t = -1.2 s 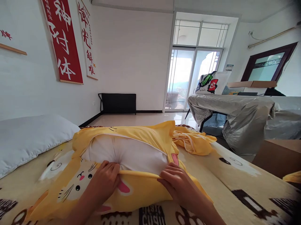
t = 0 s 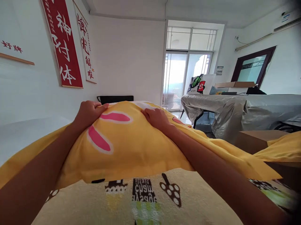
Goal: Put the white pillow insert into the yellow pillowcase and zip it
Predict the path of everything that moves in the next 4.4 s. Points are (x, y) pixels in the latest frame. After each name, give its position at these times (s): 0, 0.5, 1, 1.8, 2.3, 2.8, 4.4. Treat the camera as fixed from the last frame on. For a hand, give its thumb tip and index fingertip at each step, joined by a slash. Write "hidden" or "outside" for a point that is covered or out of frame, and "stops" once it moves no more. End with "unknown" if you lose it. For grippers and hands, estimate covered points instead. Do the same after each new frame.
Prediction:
yellow bunny-print pillowcase: (134, 142) (119, 120) (126, 151) (122, 148) (123, 144) (127, 146) (129, 144)
white pillow insert: (143, 106) (133, 131) (125, 151) (120, 162) (121, 168) (127, 172) (133, 153)
right hand: (145, 109)/(149, 115) (167, 74)/(163, 87) (149, 168)/(157, 167) (132, 131)/(130, 133) (128, 143)/(126, 144) (133, 154)/(131, 156) (125, 169)/(124, 173)

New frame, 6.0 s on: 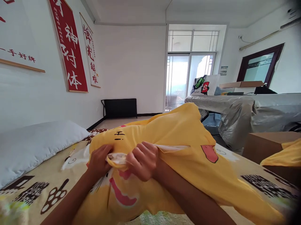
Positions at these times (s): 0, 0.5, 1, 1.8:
yellow bunny-print pillowcase: (150, 159) (127, 173) (126, 176) (127, 176)
white pillow insert: (136, 153) (129, 162) (126, 168) (130, 159)
left hand: (115, 155)/(111, 156) (99, 149)/(91, 161) (95, 167)/(86, 175) (94, 166)/(91, 171)
right hand: (127, 159)/(132, 162) (129, 161)/(133, 157) (160, 160)/(155, 154) (159, 145)/(161, 148)

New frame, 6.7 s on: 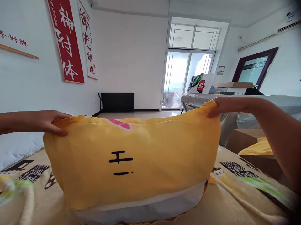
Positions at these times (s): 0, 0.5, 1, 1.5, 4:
yellow bunny-print pillowcase: (134, 166) (125, 148) (117, 131) (132, 105) (119, 110)
white pillow insert: (141, 211) (125, 182) (113, 159) (136, 132) (120, 128)

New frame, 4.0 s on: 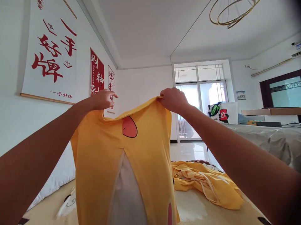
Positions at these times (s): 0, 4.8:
yellow bunny-print pillowcase: (127, 166) (135, 148)
white pillow insert: (127, 197) (113, 174)
left hand: (112, 107)/(116, 101) (100, 69)/(96, 78)

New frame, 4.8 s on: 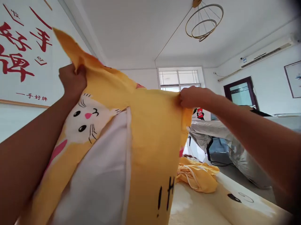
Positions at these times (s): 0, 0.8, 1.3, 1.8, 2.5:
yellow bunny-print pillowcase: (125, 150) (164, 208) (171, 217) outside outside
white pillow insert: (101, 181) (159, 183) (154, 189) (129, 221) (132, 223)
left hand: (82, 69)/(77, 78) (100, 169)/(100, 172) unknown

